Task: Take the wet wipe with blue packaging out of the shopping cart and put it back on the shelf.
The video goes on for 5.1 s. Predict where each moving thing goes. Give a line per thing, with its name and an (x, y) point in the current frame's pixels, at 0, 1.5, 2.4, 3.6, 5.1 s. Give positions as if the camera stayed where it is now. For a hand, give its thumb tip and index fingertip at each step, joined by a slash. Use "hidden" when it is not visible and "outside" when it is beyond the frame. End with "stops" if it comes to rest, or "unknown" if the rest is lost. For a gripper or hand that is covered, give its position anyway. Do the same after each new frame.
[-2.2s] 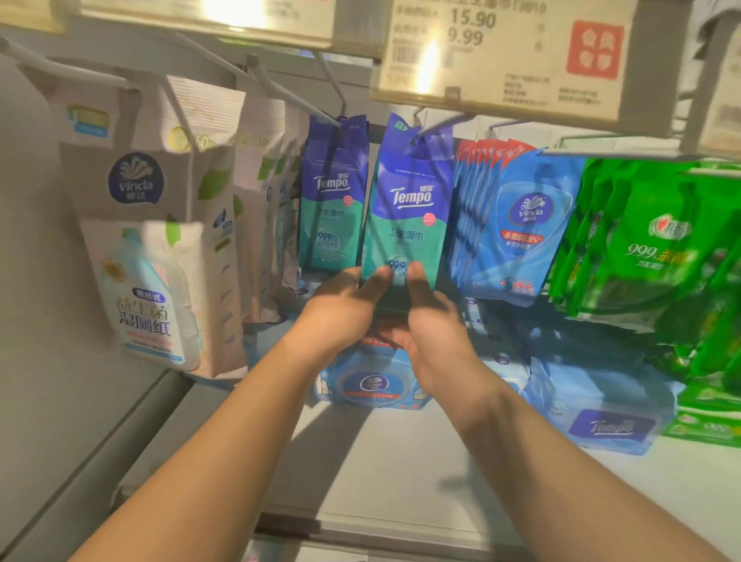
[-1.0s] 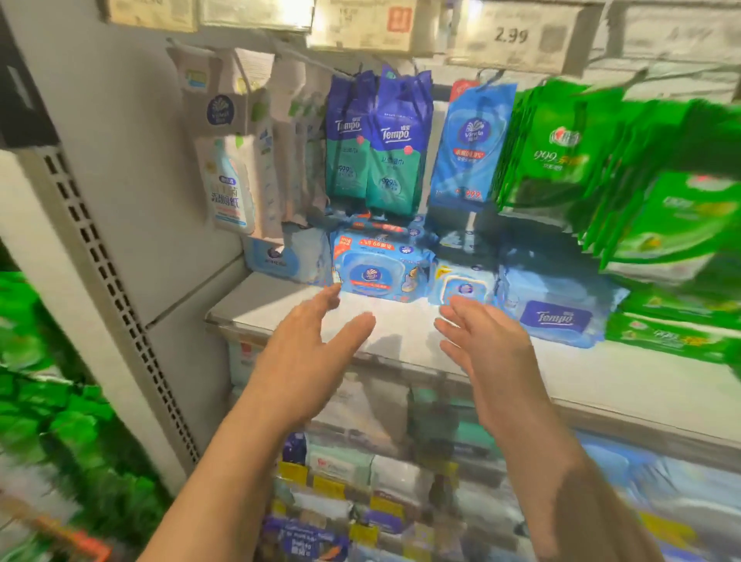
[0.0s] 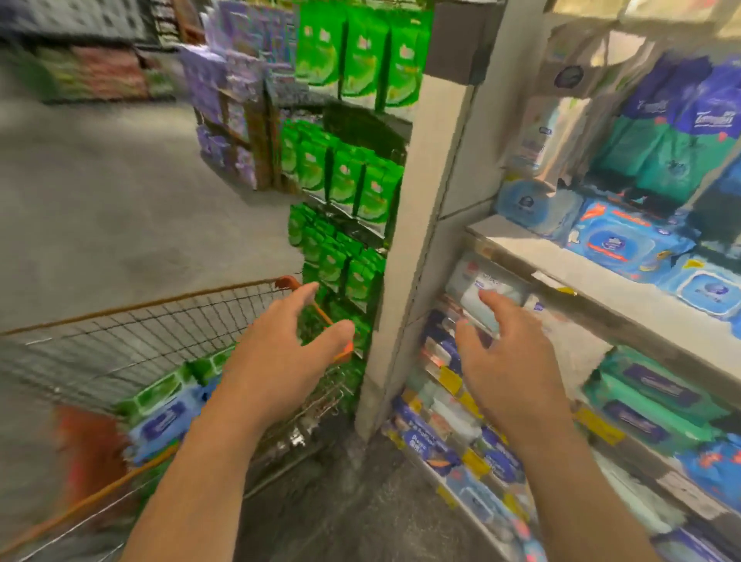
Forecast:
purple and teal Tempo wipes pack: hidden (216, 371) (249, 420) (203, 365) (514, 174)
left hand: (349, 317)/(312, 274) (175, 337)/(151, 344) (198, 424)/(217, 417) (152, 355)/(180, 355) (512, 152)/(520, 170)
right hand: (454, 317)/(469, 287) (220, 302)/(221, 293) (227, 402)/(243, 386) (192, 363)/(201, 343) (508, 147)/(503, 144)

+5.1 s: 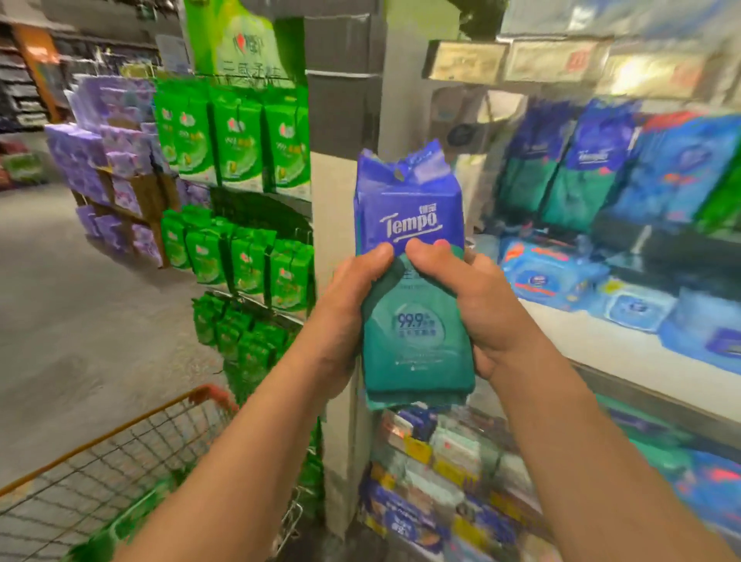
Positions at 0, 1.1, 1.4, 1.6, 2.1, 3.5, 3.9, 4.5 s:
purple and teal Tempo wipes pack: (413, 278) (509, 194) (526, 182) (532, 181) (526, 204) (532, 172) (525, 167) (523, 169)
purple and teal Tempo wipes pack: hidden (448, 180) (450, 167) (451, 163) (455, 165) (450, 171) (453, 170) (469, 172)
left hand: (404, 257)/(419, 259) (475, 166)/(456, 179) (459, 163)/(450, 165) (462, 157)/(446, 159) (460, 167)/(451, 166) (454, 171)/(442, 178) (456, 172)/(446, 179) (473, 176)/(458, 173)
right hand: (396, 253)/(391, 245) (512, 153)/(517, 172) (521, 160)/(531, 151) (531, 156)/(539, 147) (518, 183)/(536, 183) (530, 159)/(543, 162) (526, 155)/(539, 166) (531, 185)/(529, 200)

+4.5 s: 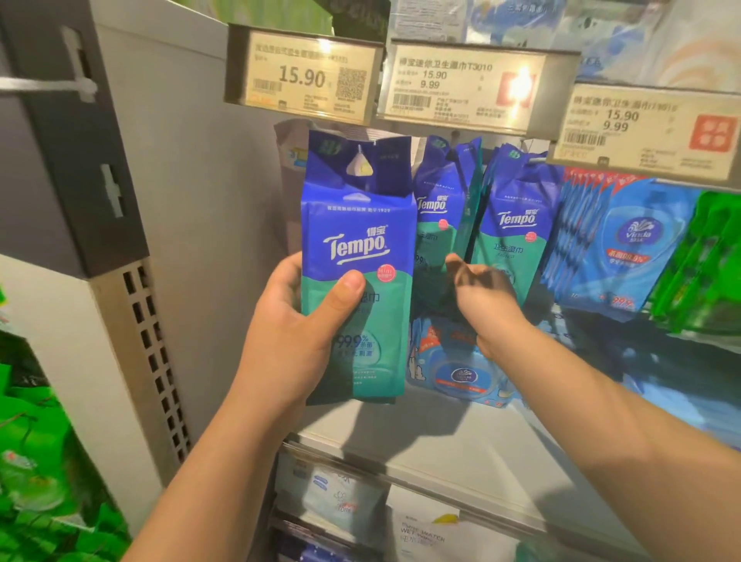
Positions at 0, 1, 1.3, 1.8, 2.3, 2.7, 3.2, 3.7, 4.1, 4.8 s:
purple and teal Tempo wipes pack: (357, 269) (422, 268) (433, 265) (444, 242) (440, 223) (443, 226) (433, 232) (433, 232) (433, 232) hidden
left hand: (364, 278)/(341, 261) (415, 268)/(407, 242) (434, 253)/(427, 251) (432, 252)/(437, 267) (423, 236)/(409, 254) (433, 255)/(425, 282) (472, 333)/(429, 321) outside/(398, 396) unknown
right hand: (450, 257)/(448, 272) (434, 320)/(436, 282) (434, 294)/(441, 292) (443, 274)/(453, 277) (436, 249)/(452, 264) (445, 267)/(459, 293) (490, 356)/(506, 346) (518, 506)/(525, 421) outside unknown

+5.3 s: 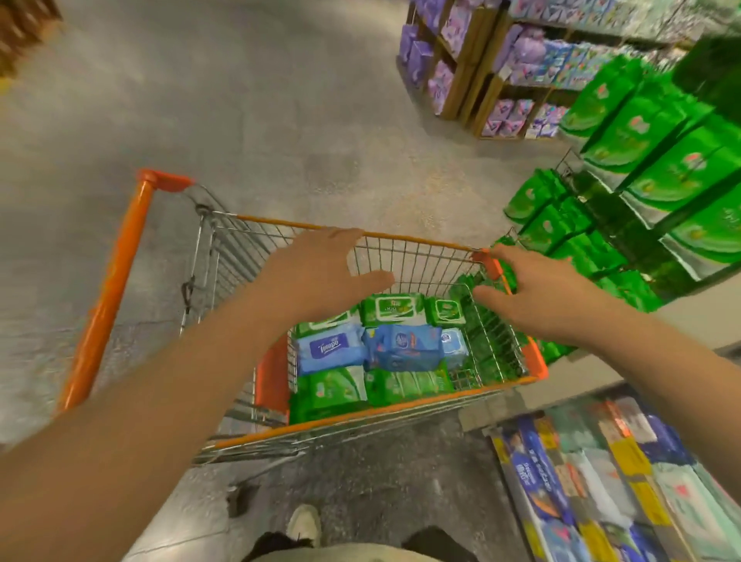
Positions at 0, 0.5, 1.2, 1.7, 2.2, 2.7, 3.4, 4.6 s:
blue Vinda wipes pack: (405, 346) (405, 346) (410, 344) (406, 354) (406, 354) (403, 336) (484, 251) outside
left hand: (393, 274)/(360, 224) (391, 273)/(351, 261) (387, 337)/(374, 344) (399, 364)/(399, 356) (395, 355)/(390, 361) (407, 310)/(386, 333) (509, 235)/(506, 230) unknown
right hand: (472, 287)/(488, 245) (448, 277)/(450, 249) (428, 318)/(423, 301) (415, 344)/(416, 334) (413, 347)/(406, 337) (418, 330)/(413, 321) (488, 250)/(471, 240) unknown

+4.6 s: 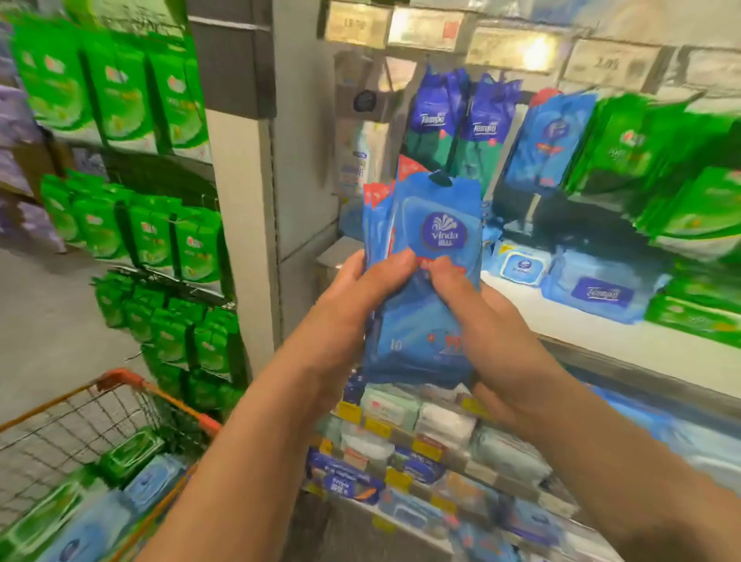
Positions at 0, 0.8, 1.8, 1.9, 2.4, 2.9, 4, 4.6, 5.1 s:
blue Vinda wipes pack: (426, 278) (506, 227) (560, 152) (574, 149) (565, 159) (552, 150) hidden (527, 140) hidden
blue Vinda wipes pack: hidden hidden (459, 167) (461, 168) (470, 171) (468, 169) (504, 158) (549, 145) (539, 148)
left hand: (419, 258)/(420, 271) (508, 209)/(501, 217) (462, 175)/(464, 158) (466, 178)/(469, 162) (476, 182)/(478, 163) (476, 180)/(475, 162) (476, 176)/(476, 157) (482, 182)/(483, 165) (482, 193)/(480, 167)
right hand: (432, 263)/(403, 261) (506, 209)/(511, 216) (554, 142)/(558, 143) (570, 138)/(570, 140) (550, 177)/(540, 192) (540, 156)/(538, 181) (519, 184)/(527, 184) (566, 165)/(570, 168) (548, 167)/(539, 187)

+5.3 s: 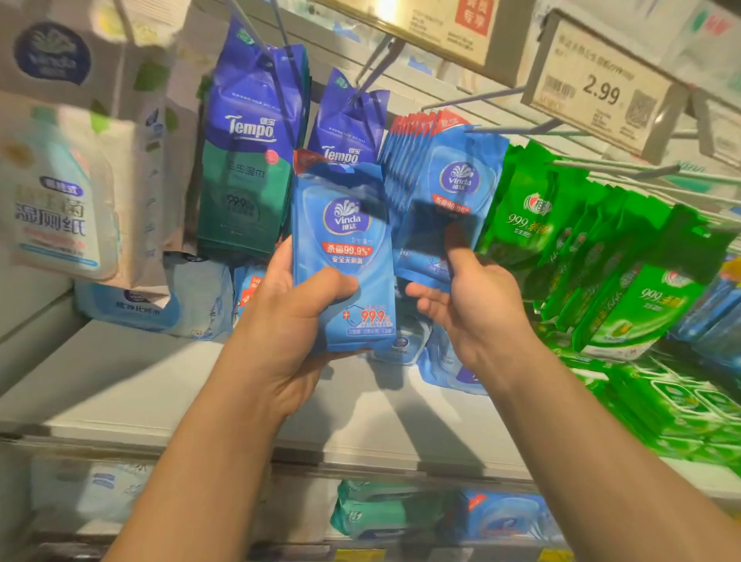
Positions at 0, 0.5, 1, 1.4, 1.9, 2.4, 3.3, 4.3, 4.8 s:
blue Vinda wipes pack: (344, 257) (341, 257) (378, 262) (514, 217) (501, 230) (457, 215) (458, 187) hidden hidden
blue Vinda wipes pack: hidden hidden (317, 245) (378, 242) (365, 236) (353, 237) (540, 242) (472, 207) (490, 220)
left hand: (360, 289)/(354, 232) (356, 286)/(345, 237) (379, 267)/(361, 235) (380, 253)/(389, 232) (367, 245)/(376, 227) (360, 257)/(367, 228) (469, 300)/(473, 261) (425, 277)/(403, 280) (506, 435)/(416, 335)
right hand: (444, 224)/(431, 250) (411, 264)/(389, 299) (403, 287)/(408, 303) (547, 270)/(535, 268) (521, 280)/(507, 283) (461, 256)/(436, 275) (520, 307)/(485, 298) (450, 283)/(436, 303) (509, 427)/(495, 369)

